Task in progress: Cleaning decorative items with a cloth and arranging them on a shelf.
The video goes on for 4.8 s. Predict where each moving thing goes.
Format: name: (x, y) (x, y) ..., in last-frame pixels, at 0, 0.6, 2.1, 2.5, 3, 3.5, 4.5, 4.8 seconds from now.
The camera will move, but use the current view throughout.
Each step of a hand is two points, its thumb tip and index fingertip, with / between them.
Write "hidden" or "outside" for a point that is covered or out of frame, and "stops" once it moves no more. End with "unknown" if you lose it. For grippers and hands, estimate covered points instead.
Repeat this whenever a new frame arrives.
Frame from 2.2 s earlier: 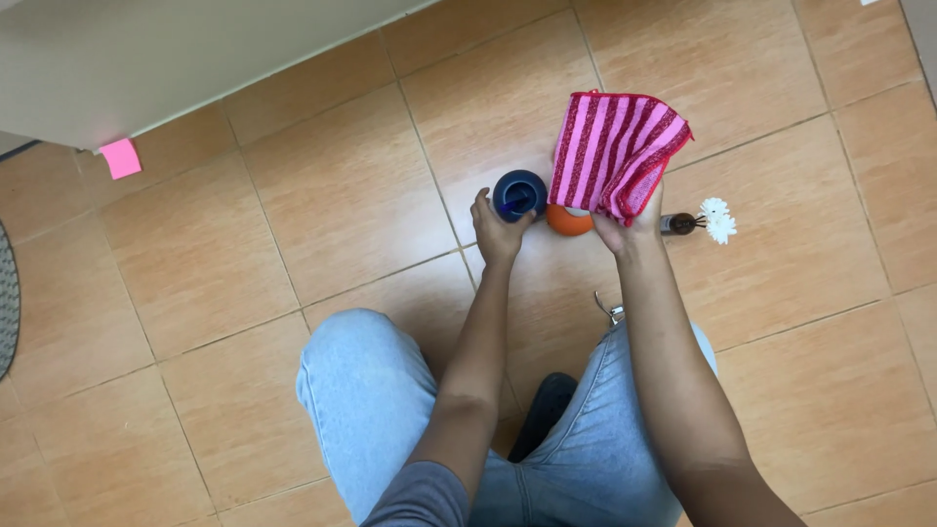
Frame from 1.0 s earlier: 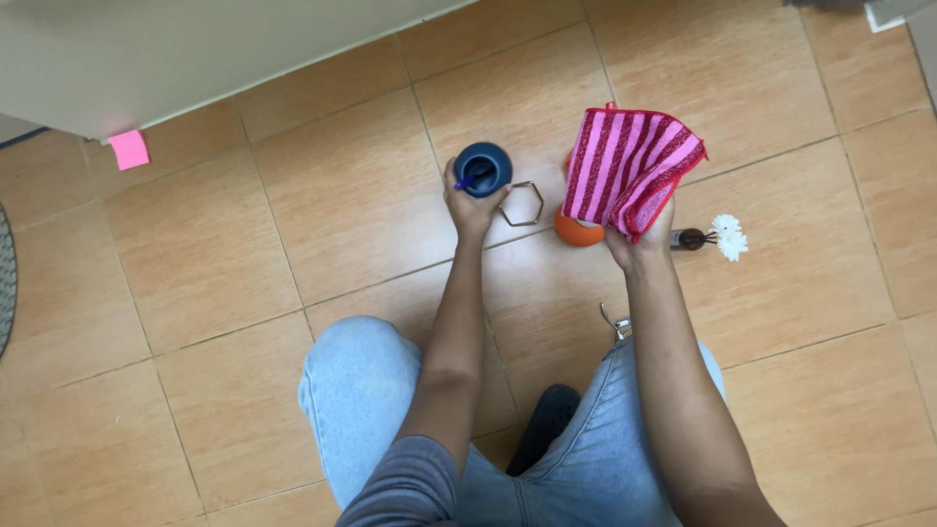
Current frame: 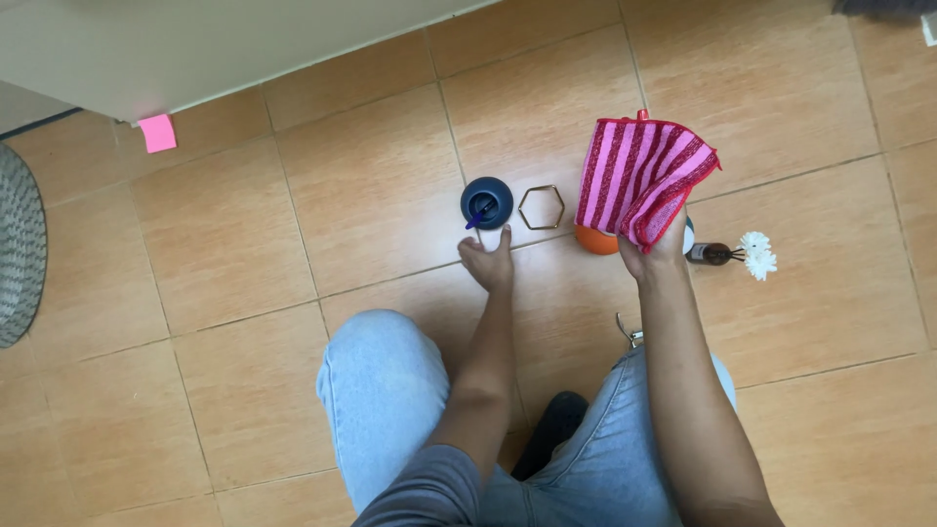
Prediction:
pink and red striped cloth: (643, 179) (626, 188) (590, 155) (534, 160) (510, 198) (541, 196) (551, 195) (571, 209)
gold geometric wire stand: (542, 208) (533, 214) (566, 213) (530, 246) (465, 262) (461, 199) (513, 228) (549, 250)
left hand: (515, 230)/(465, 233) (524, 231)/(522, 234) (574, 192)/(566, 206) (548, 164)/(538, 179) (457, 166)/(469, 225) (417, 165)/(469, 216) (503, 156)/(517, 211) (541, 161)/(543, 219)
right hand: (670, 174)/(641, 162) (658, 185)/(629, 172) (589, 146)/(591, 130) (522, 136)/(498, 115) (502, 181)/(504, 181) (560, 177)/(540, 167) (555, 176)/(560, 159) (566, 184)/(559, 164)

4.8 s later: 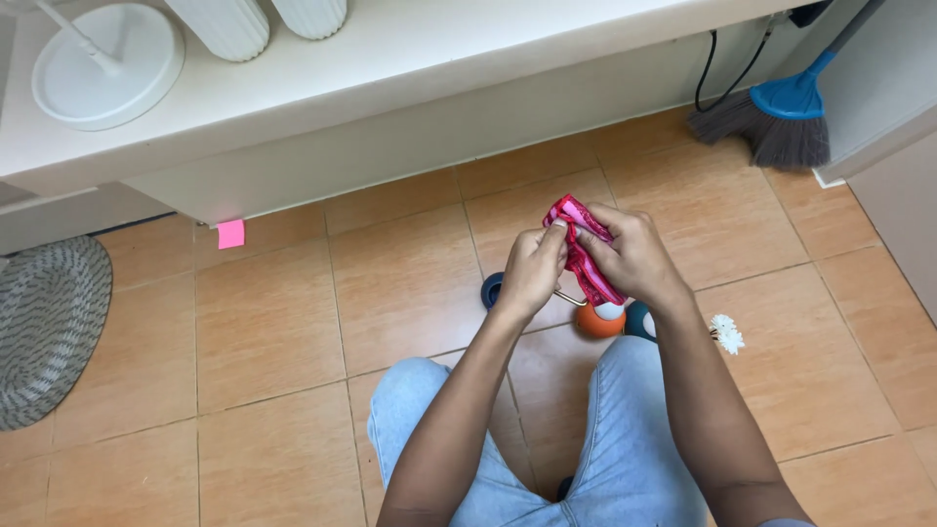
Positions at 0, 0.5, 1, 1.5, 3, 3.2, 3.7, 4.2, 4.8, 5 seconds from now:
pink and red striped cloth: (581, 249) (596, 234) (583, 230) (574, 215) (581, 213) (582, 213) (592, 221) (537, 191) (505, 24) (501, 48)
gold geometric wire stand: (567, 274) (560, 237) (555, 251) (558, 244) (559, 226) (565, 241) (546, 219) (503, 143) outside outside
left hand: (560, 218)/(561, 258) (522, 206)/(532, 240) (538, 203)/(546, 228) (550, 200)/(556, 233) (535, 182)/(542, 215) (547, 188)/(555, 221) (503, 188)/(511, 236) (446, 131)/(474, 174) outside outside
right hand: (577, 231)/(572, 219) (615, 212)/(605, 205) (579, 207)/(571, 207) (580, 186)/(579, 198) (601, 196)/(593, 196) (595, 186)/(588, 190) (608, 212)/(607, 199) (527, 149)/(530, 136) outside outside

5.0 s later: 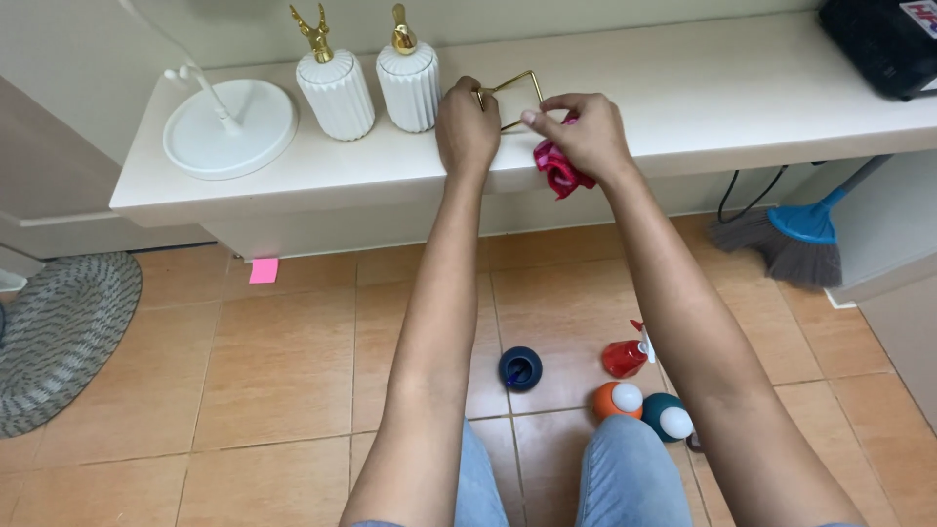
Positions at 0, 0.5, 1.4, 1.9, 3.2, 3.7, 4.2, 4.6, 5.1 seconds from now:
pink and red striped cloth: (562, 167) (552, 143) (551, 147) (553, 146) (596, 365) (609, 355) (585, 326) (628, 363) (676, 367)
round dark blue vase with a pen: (520, 369) (520, 369) (520, 369) (520, 369) (529, 355) (538, 340) (579, 347) (615, 367) (650, 344)
left hand: (485, 92)/(480, 89) (501, 100)/(484, 93) (489, 100)/(475, 90) (483, 96)/(472, 91) (545, 383)/(515, 333) (545, 365)/(521, 317) (587, 369)/(569, 291) (600, 410)/(621, 309) (663, 358)/(589, 268)
right hand: (533, 108)/(552, 107) (537, 91)/(549, 85) (537, 98)/(542, 88) (535, 98)/(539, 90) (620, 360)/(603, 353) (629, 356)/(629, 337) (591, 326)/(591, 293) (649, 352)/(609, 315) (713, 360)/(667, 311)

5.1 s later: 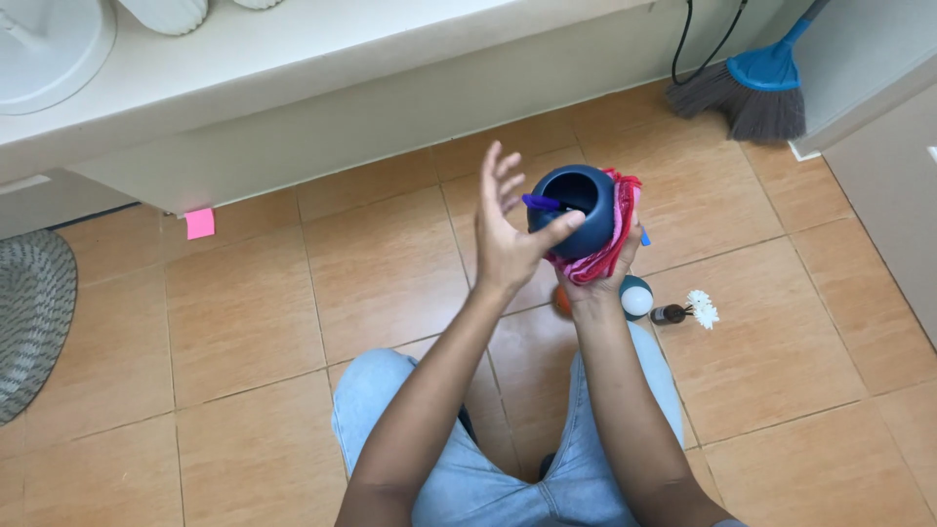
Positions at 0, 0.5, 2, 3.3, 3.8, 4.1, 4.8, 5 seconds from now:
pink and red striped cloth: (612, 237) (595, 228) (609, 209) (594, 233) (599, 195) (594, 223) (583, 226) (567, 251)
round dark blue vase with a pen: (571, 212) (550, 202) (547, 198) (534, 210) (538, 193) (536, 207) (524, 210) (536, 214)
left hand: (586, 224)/(500, 141) (579, 217)/(542, 158) (571, 215)/(533, 149) (551, 224)/(536, 146) (570, 197)/(520, 142) (576, 219)/(548, 156) (520, 203)/(531, 152) (529, 194)/(527, 167)
right hand: (645, 221)/(600, 180) (581, 232)/(618, 170) (620, 177)/(595, 145) (618, 190)/(594, 143) (605, 158)/(585, 129) (573, 195)/(557, 150) (592, 192)/(579, 146) (566, 235)/(599, 177)

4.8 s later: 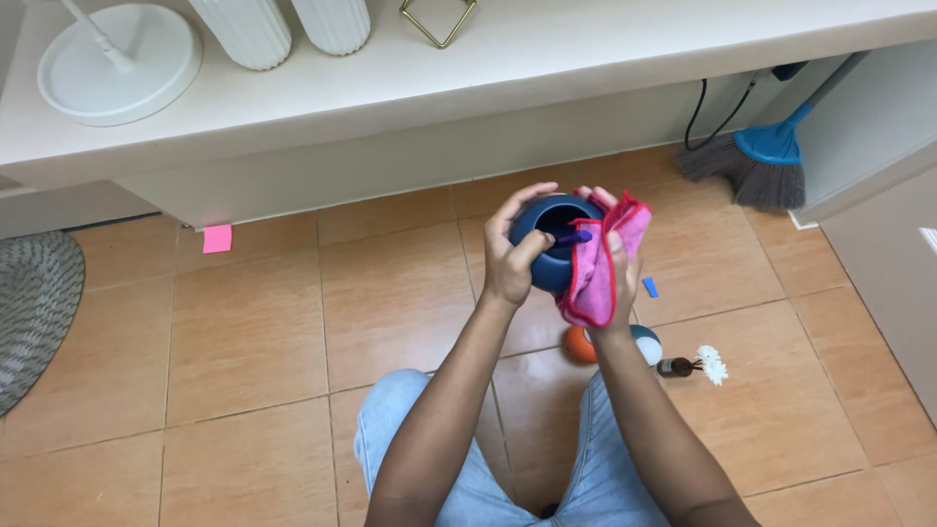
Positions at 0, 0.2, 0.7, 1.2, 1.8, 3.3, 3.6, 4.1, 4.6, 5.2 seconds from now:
pink and red striped cloth: (602, 263) (587, 285) (614, 260) (624, 245) (662, 260) (643, 229) (598, 235) (627, 193) (592, 182) (628, 235)
round dark blue vase with a pen: (558, 243) (569, 247) (570, 238) (566, 234) (605, 238) (572, 207) (567, 202) (565, 211) (567, 228) (595, 261)
left hand: (543, 237)/(556, 191) (552, 229)/(550, 205) (586, 268)/(575, 189) (567, 244)/(567, 182) (639, 297)/(587, 186) (604, 236)/(557, 168) (578, 215)/(531, 163) (559, 231)/(552, 164) (530, 206)/(560, 167) (557, 224)/(605, 203)
right hand: (614, 232)/(602, 190) (590, 270)/(619, 219) (628, 209)/(598, 177) (635, 227)/(606, 175) (668, 239)/(625, 209) (683, 186)/(676, 166) (555, 257)/(631, 206) (645, 175)/(624, 144) (597, 186)/(620, 163) (593, 278)/(640, 253)

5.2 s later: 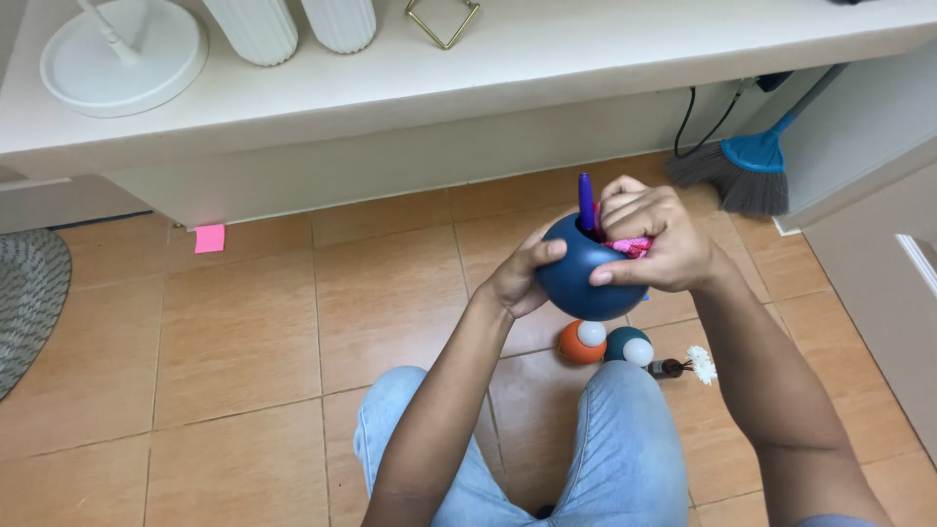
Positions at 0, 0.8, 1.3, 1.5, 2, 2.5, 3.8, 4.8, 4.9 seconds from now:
pink and red striped cloth: (624, 243) (611, 173) (576, 281) (569, 287) (597, 266) (576, 247) (569, 209) (509, 62) (509, 63)
round dark blue vase with a pen: (591, 268) (582, 224) (566, 207) (547, 195) (567, 203) (503, 146) outside outside outside
left hand: (555, 231)/(601, 212) (605, 276)/(539, 185) (604, 253)/(549, 168) (593, 234)/(515, 155) (595, 260)/(565, 194) (544, 192)/(498, 144) outside outside outside
right hand: (590, 284)/(635, 260) (652, 195)/(594, 177) (616, 224)/(586, 206) (604, 243)/(576, 239) (636, 190)/(585, 172) (614, 195)/(575, 197) (554, 175)/(547, 147) (448, 28)/outside (447, 29)/outside

